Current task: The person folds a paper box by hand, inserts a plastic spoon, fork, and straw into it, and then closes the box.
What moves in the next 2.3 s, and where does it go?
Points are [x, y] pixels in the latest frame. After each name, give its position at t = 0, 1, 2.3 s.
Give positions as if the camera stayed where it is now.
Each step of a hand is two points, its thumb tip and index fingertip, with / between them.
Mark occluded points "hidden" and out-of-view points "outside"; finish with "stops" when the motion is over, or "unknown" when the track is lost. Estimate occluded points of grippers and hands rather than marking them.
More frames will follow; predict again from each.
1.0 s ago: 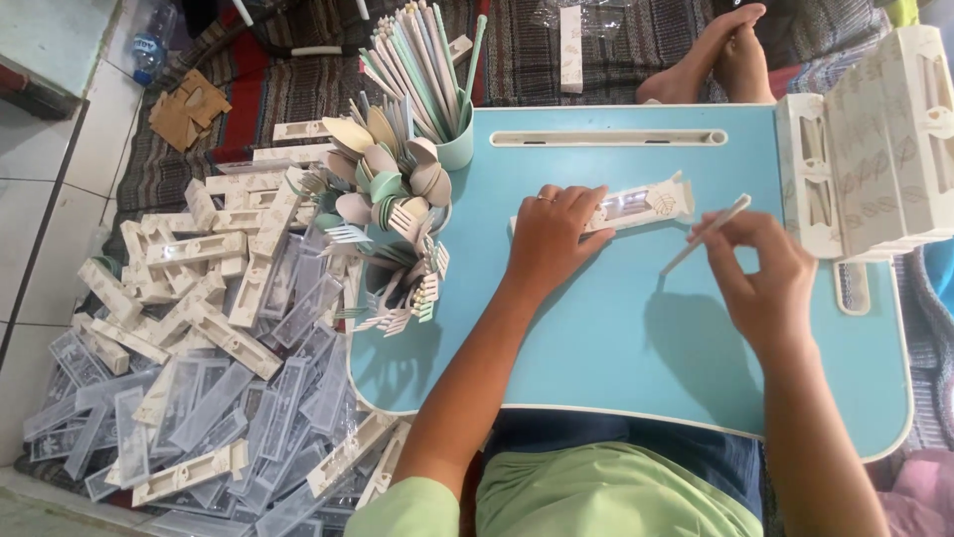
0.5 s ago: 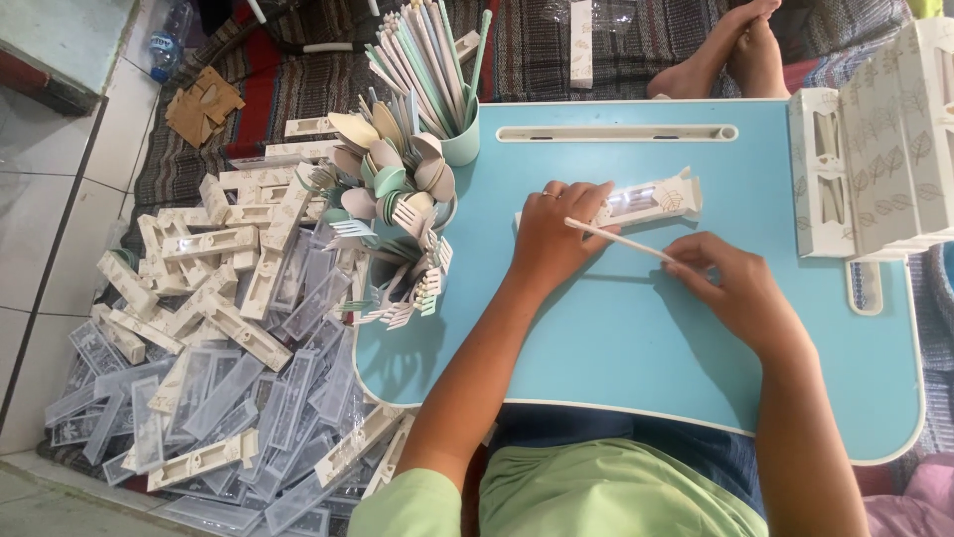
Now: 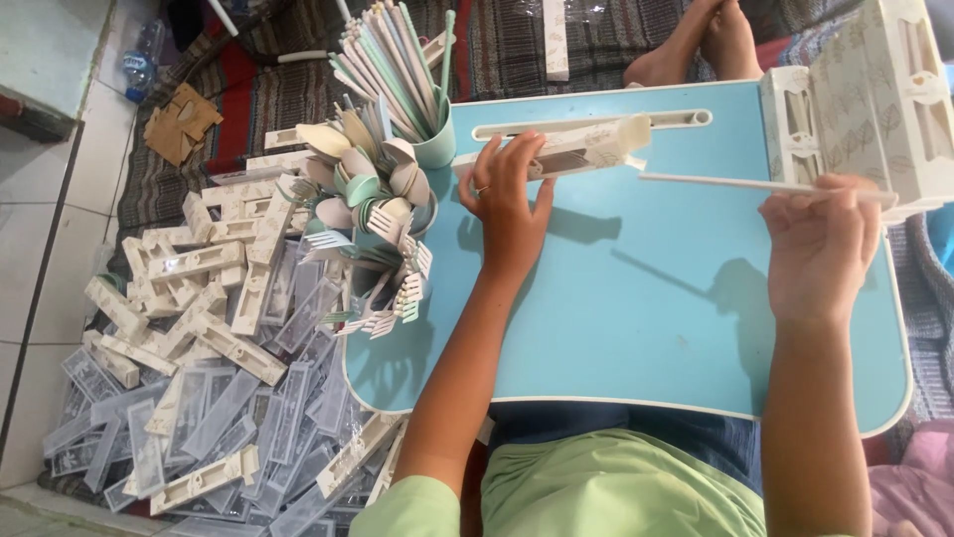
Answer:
leaf-patterned paper box with window: [555, 152] [588, 163] [593, 168]
pale pink plastic straw: [766, 185] [754, 179] [740, 182]
left hand: [551, 183]/[540, 139] [575, 192]/[571, 174] [581, 195]/[598, 167]
right hand: [842, 201]/[826, 194] [822, 184]/[801, 182] [799, 190]/[781, 181]

